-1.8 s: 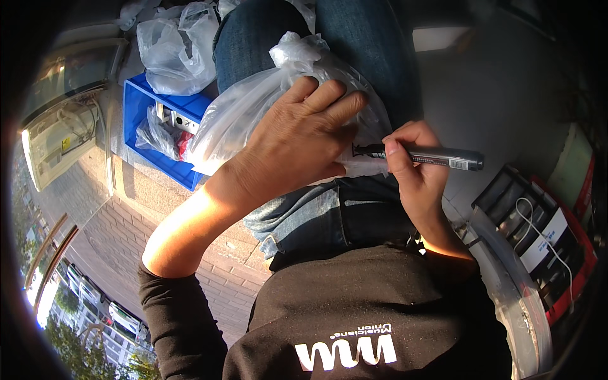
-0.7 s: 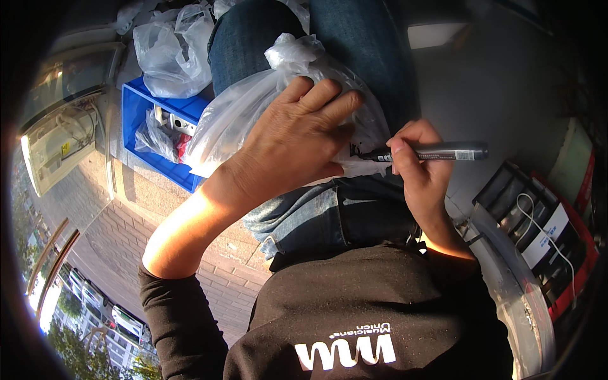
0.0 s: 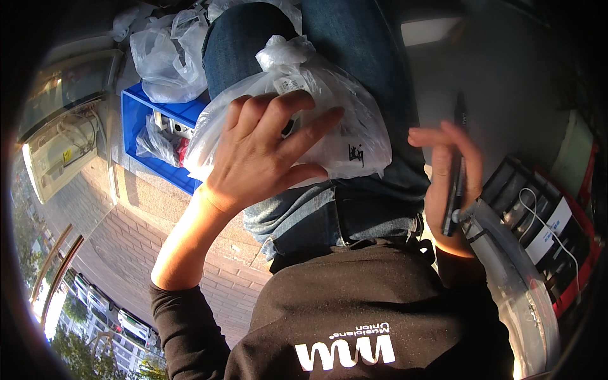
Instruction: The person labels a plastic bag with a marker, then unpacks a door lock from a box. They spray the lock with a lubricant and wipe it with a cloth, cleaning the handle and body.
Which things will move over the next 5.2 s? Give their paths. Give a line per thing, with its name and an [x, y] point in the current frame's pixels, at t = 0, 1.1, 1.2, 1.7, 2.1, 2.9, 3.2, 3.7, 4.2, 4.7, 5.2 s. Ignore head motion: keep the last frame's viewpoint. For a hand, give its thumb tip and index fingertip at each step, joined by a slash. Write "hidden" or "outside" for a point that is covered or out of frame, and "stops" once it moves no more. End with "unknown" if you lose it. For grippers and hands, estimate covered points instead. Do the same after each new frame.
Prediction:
knotted plastic bag with parts inside: [295, 114] [292, 126] [293, 126] [291, 117] stops
black marker pen: [456, 166] [436, 141] [437, 144] [398, 147] [405, 148] [425, 160] [427, 161] [431, 162] [432, 160] [433, 157] [438, 160]
left hand: [313, 173]/[333, 120] [304, 184]/[323, 171] [304, 184]/[323, 170] [336, 175]/[336, 166] [335, 205]/[367, 173] [327, 184]/[361, 170] stops
right hand: [434, 152]/[440, 125] [415, 122]/[426, 116] [402, 134]/[419, 123] [379, 138]/[383, 127] [383, 141]/[389, 128] [391, 153]/[399, 151] [390, 151]/[398, 151] [396, 154]/[404, 155] [397, 151]/[404, 151] [399, 147]/[405, 149] [405, 150]/[412, 155]

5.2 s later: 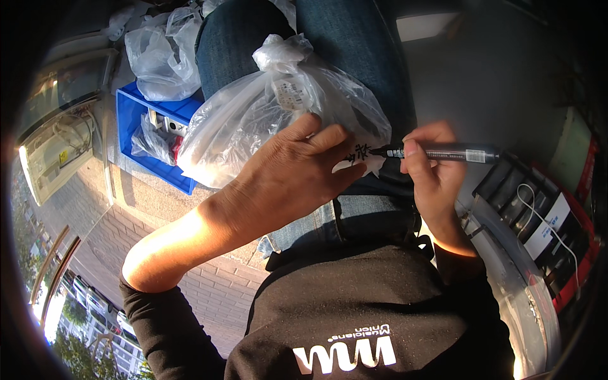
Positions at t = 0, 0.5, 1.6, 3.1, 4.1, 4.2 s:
knotted plastic bag with parts inside: [283, 114] [282, 115] [264, 133] [273, 131] [57, 236] [51, 233]
black marker pen: [435, 153] [437, 155] [438, 198] [493, 102] hidden hidden
black marker cap: hidden hidden [328, 193] [456, 49] hidden hidden
left hand: [320, 177]/[360, 167] [317, 181]/[356, 168] [346, 211]/[370, 130] [183, 115]/[181, 64] unknown
right hand: [401, 142]/[409, 147] [404, 147]/[411, 151] [392, 206]/[401, 171] [525, 141]/[510, 119] unknown

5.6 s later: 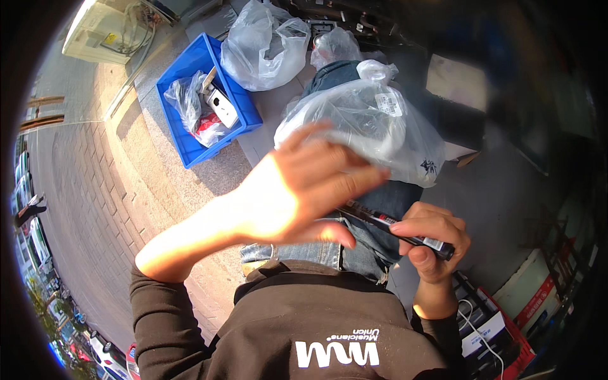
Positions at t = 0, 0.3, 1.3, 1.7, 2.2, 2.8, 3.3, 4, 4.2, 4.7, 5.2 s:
knotted plastic bag with parts inside: [366, 123] [366, 123] [366, 123] [358, 129] [348, 132] [355, 128] stops
black marker pen: [394, 226] [393, 235] [417, 216] [439, 178] [421, 146] [389, 188] [383, 186] [383, 181] [386, 175] [390, 185] [390, 185]
left hand: [353, 219]/[363, 166] [365, 244]/[353, 232] [391, 233]/[373, 223] [336, 114]/[318, 88] [349, 117]/[361, 112] [356, 105]/[377, 105] stops
right hand: [408, 256]/[402, 225] [374, 237]/[387, 225] [398, 209]/[408, 211] [458, 173]/[449, 158] [432, 159]/[426, 129] [366, 181]/[388, 163] [360, 171]/[378, 158] [363, 170]/[380, 155] [362, 166]/[382, 153] [368, 173]/[384, 161] [368, 172]/[385, 160]

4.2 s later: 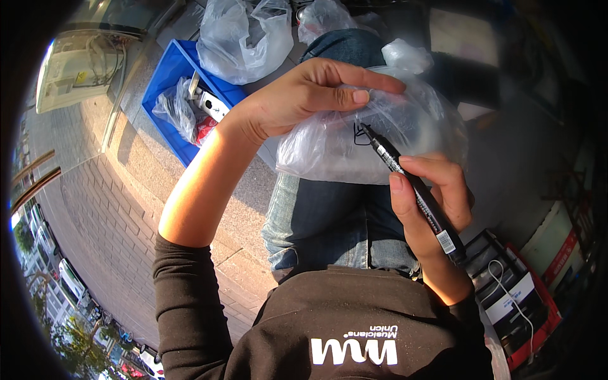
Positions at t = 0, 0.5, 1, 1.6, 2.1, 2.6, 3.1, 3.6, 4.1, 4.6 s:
knotted plastic bag with parts inside: [372, 128] [372, 129] [373, 129] [376, 130] [377, 131] [380, 132] [381, 133] [380, 133] [383, 129] [383, 136]
black marker pen: [415, 190] [420, 200] [420, 200] [438, 196] [429, 206] [437, 202] [441, 200] [443, 212] [464, 218] [440, 243]
left hand: [371, 101]/[396, 92] [370, 102]/[396, 92] [370, 101]/[396, 94] [370, 99]/[395, 92] [368, 100]/[394, 94] [369, 100]/[393, 92] [367, 100]/[391, 93] [367, 100]/[391, 93] [329, 67]/[347, 45] [294, 359]/[407, 88]
right hand: [386, 179]/[408, 164] [394, 186]/[412, 172] [393, 184]/[412, 170] [413, 178]/[432, 169] [406, 187]/[422, 178] [413, 181]/[429, 174] [419, 181]/[432, 177] [422, 188]/[433, 186] [446, 226]/[466, 202] [439, 253]/[446, 222]

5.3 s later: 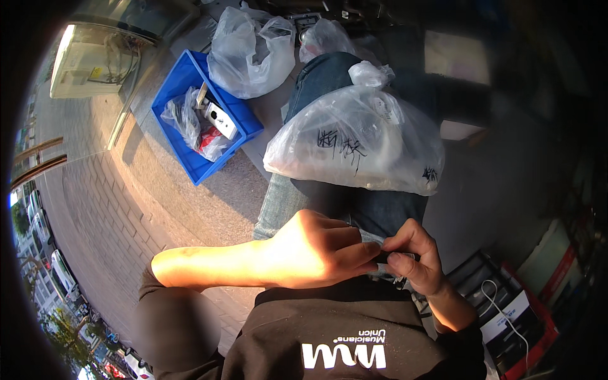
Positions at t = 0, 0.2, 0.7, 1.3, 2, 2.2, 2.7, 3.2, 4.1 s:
knotted plastic bag with parts inside: [358, 140] [358, 140] [384, 149] [178, 131] [198, 124] [196, 133] [193, 116] [195, 120] [198, 120]
black marker pen: [389, 257] [420, 234] [479, 175] [550, 170] [515, 151] [508, 151] [491, 150] [481, 151] [474, 152]
black marker cap: hidden hidden hidden [517, 136] [500, 114] [494, 116] [474, 118] [464, 121] [454, 120]
left hand: [361, 272]/[373, 247] [394, 258]/[392, 225] [398, 118]/[390, 89] [138, 137]/[141, 129] [178, 143]/[174, 144] [181, 154]/[177, 162] [197, 133]/[193, 125] [184, 123]/[191, 128] [183, 139]/[181, 147]
right hand: [391, 259]/[390, 249] [414, 247]/[413, 237] [500, 190]/[490, 184] [559, 188]/[554, 176] [532, 176]/[527, 164] [526, 171]/[520, 163] [510, 165]/[503, 161] [502, 164]/[495, 161] [495, 164]/[488, 160]

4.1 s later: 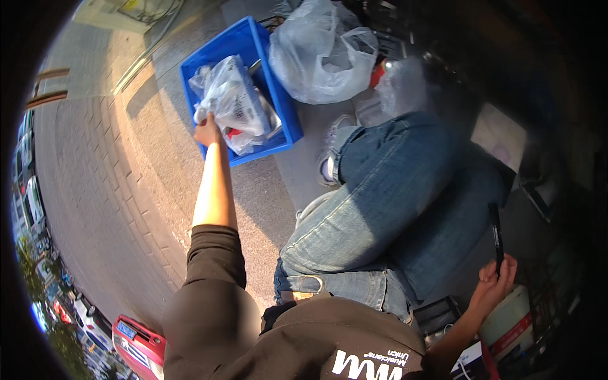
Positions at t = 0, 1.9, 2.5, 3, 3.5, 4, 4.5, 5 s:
black marker pen: [498, 244] [474, 220] [469, 160] [438, 151] [408, 144] [378, 138] [396, 167] [450, 227]
black marker cap: [494, 214] [480, 241] [469, 181] [441, 171] [415, 162] [386, 154] [405, 180] [448, 240]
crumpled empty clear plastic bag: [403, 87] [403, 87] [403, 87] [351, 146] [359, 137] stops
left hand: [211, 112]/[205, 119] [470, 233]/[456, 221] [449, 205]/[435, 190] [435, 208]/[426, 189] [443, 213]/[435, 193] [449, 223]/[444, 206] [410, 300]/[408, 300] [441, 239]/[437, 228]
right hand: [508, 260]/[504, 255] [466, 210]/[467, 207] [457, 133]/[456, 122] [378, 169]/[379, 163] [405, 130]/[420, 110] [361, 118]/[351, 103] [369, 156]/[362, 152] [408, 209]/[407, 201]

